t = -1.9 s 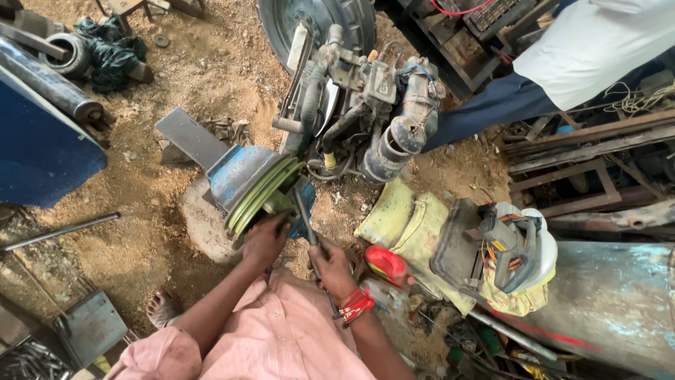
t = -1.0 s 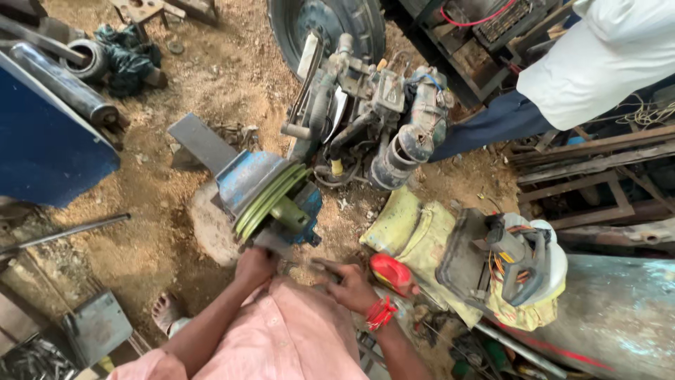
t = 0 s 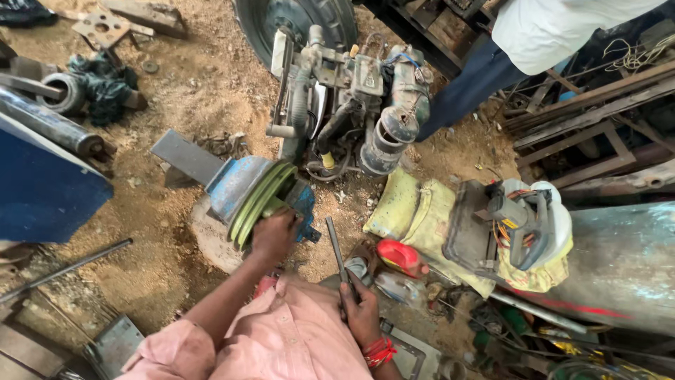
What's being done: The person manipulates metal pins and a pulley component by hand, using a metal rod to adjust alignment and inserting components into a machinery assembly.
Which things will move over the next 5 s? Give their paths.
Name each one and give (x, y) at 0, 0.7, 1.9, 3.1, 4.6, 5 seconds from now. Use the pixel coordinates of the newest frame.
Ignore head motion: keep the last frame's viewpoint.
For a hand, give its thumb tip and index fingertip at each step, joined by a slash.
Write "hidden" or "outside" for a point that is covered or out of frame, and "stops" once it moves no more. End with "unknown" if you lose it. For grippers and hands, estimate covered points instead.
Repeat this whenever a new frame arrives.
long metal tap wrench: (348, 285) (347, 282) (346, 289) (334, 255) (343, 250) (342, 250)
left hand: (300, 220)/(295, 220) (330, 195)/(325, 190) (299, 227)/(296, 222) (302, 224)/(299, 216) stops
right hand: (342, 286)/(345, 270) (342, 287)/(343, 273) (341, 291)/(342, 276) (329, 266)/(333, 242) (340, 260)/(345, 236) (339, 252)/(341, 234)

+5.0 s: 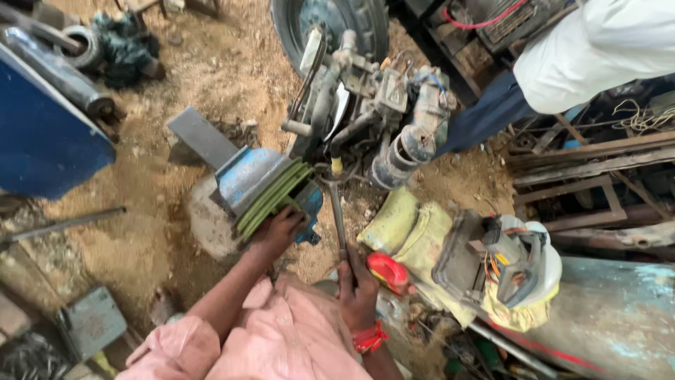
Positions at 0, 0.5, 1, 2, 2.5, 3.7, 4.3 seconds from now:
long metal tap wrench: (345, 259) (342, 215) (307, 210) (307, 214) stops
left hand: (305, 223)/(303, 214) (299, 253)/(305, 261) (293, 237)/(291, 247) (290, 239)/(286, 244) (290, 242)/(269, 238) (283, 234)/(240, 199) (289, 228)/(249, 199)
right hand: (342, 261)/(346, 242) (345, 216)/(336, 219) (317, 194)/(314, 193) (317, 203)/(317, 202) (324, 209)/(333, 172) (335, 202)/(353, 186) (337, 216)/(361, 201)

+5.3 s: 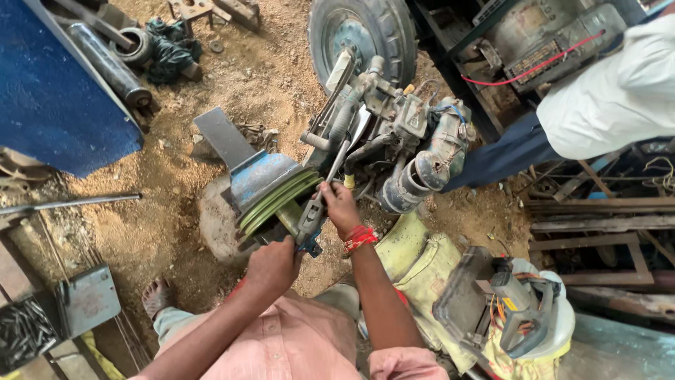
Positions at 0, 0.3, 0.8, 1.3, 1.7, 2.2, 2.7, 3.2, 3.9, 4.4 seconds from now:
left hand: (302, 250)/(289, 247) (309, 253)/(297, 250) (316, 253)/(305, 247) (288, 237)/(268, 231) (279, 238)/(270, 230) (286, 212)/(258, 198) (274, 200)/(262, 201) (271, 189)/(262, 185) (292, 237)/(293, 210) (306, 243)/(299, 211)
right hand: (325, 183)/(318, 188) (315, 189)/(314, 200) (315, 190)/(317, 206) (340, 212)/(336, 223) (341, 216)/(335, 221) (337, 215)/(341, 230) (346, 228)/(369, 225) (346, 220)/(375, 213) (307, 247)/(296, 248) (343, 231)/(338, 234)

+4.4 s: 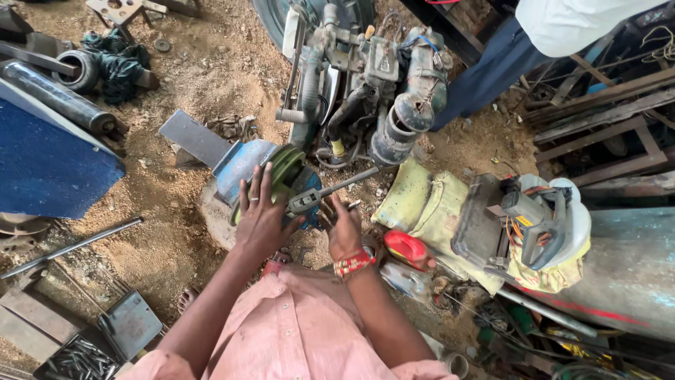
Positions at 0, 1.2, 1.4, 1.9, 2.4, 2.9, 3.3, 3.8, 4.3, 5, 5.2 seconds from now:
long metal tap wrench: (304, 201) (295, 199) (295, 200) (293, 199) (297, 195) (236, 265) (173, 280) (192, 297) outside outside outside
short dark threading tap: hidden hidden hidden hidden hidden hidden (324, 246) (294, 203) (228, 154) hidden hidden
left hand: (303, 220)/(287, 191) (310, 210)/(288, 205) (312, 212)/(286, 192) (315, 213)/(287, 205) (311, 211)/(290, 189) (275, 270)/(269, 265) (205, 287)/(198, 291) (220, 301)/(217, 307) (234, 372)/outside outside (207, 362)/(212, 370)
right hand: (337, 198)/(334, 202) (303, 183)/(311, 185) (303, 185)/(305, 183) (303, 186)/(313, 187) (318, 185)/(327, 193) (308, 256)/(311, 256) (328, 257)/(323, 251) (294, 211)/(283, 198) (236, 144)/(234, 149) (214, 175)/(209, 168) (166, 232)/(146, 230)

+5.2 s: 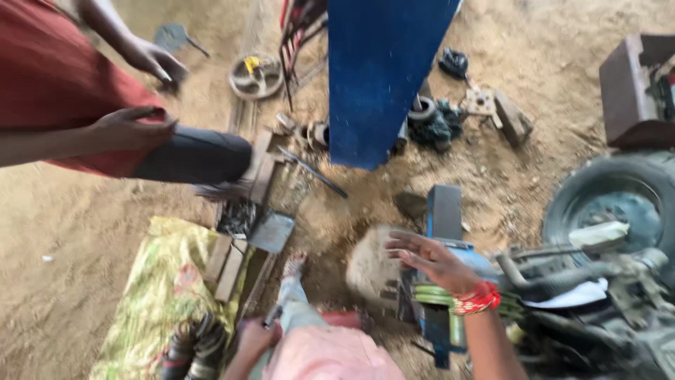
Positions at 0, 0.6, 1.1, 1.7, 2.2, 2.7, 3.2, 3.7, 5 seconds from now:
long metal tap wrench: (270, 319) (284, 325) (313, 299) (437, 235) (451, 239) stops
small silver ring spanner: hidden (326, 211) (508, 305) outside outside (481, 355) (475, 351) (477, 343) (483, 351)
left hand: (280, 318)/(272, 324) (295, 323)/(280, 331) (309, 298)/(298, 297) (415, 233)/(408, 233) (408, 242)/(422, 225) (367, 257)/(369, 245) (347, 279)/(347, 273) (474, 351)/(496, 316) (463, 344)/(482, 282)
right hand: (403, 253)/(392, 236) (341, 212)/(351, 191) (537, 310)/(510, 280) outside outside (480, 362)/(485, 352) (479, 355)/(478, 343) (472, 350)/(479, 338) (480, 359)/(498, 369)

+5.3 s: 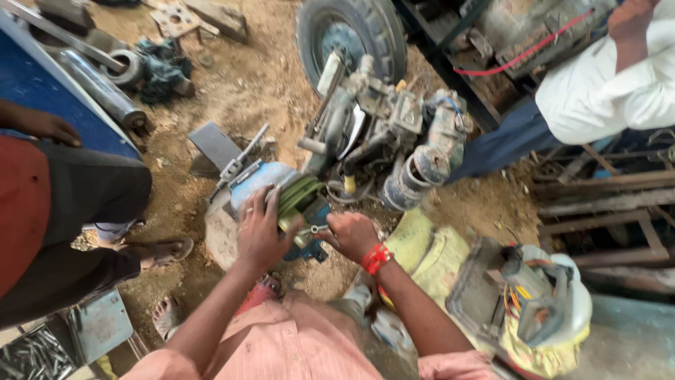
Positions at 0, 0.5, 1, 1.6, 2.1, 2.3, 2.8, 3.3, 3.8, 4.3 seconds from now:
small silver ring spanner: (320, 228) (319, 235) (318, 236) (310, 233) (307, 244) (308, 241) (310, 234) (311, 227) stops
left hand: (302, 219)/(277, 185) (304, 198)/(294, 190) (308, 194)/(299, 184) (261, 215)/(270, 214) (225, 268)/(234, 266) (226, 267)/(235, 265) (318, 256)/(273, 211) (314, 240)/(264, 201) (306, 255)/(273, 196) (283, 255)/(277, 197)
right hand: (314, 236)/(336, 228) (313, 239)/(333, 233) (311, 241)/(335, 244) (300, 233)/(311, 232) (310, 229)/(314, 230) (310, 237)/(316, 235) (302, 237)/(308, 228) (314, 236)/(312, 211) (312, 239)/(317, 211) (304, 241)/(329, 223)

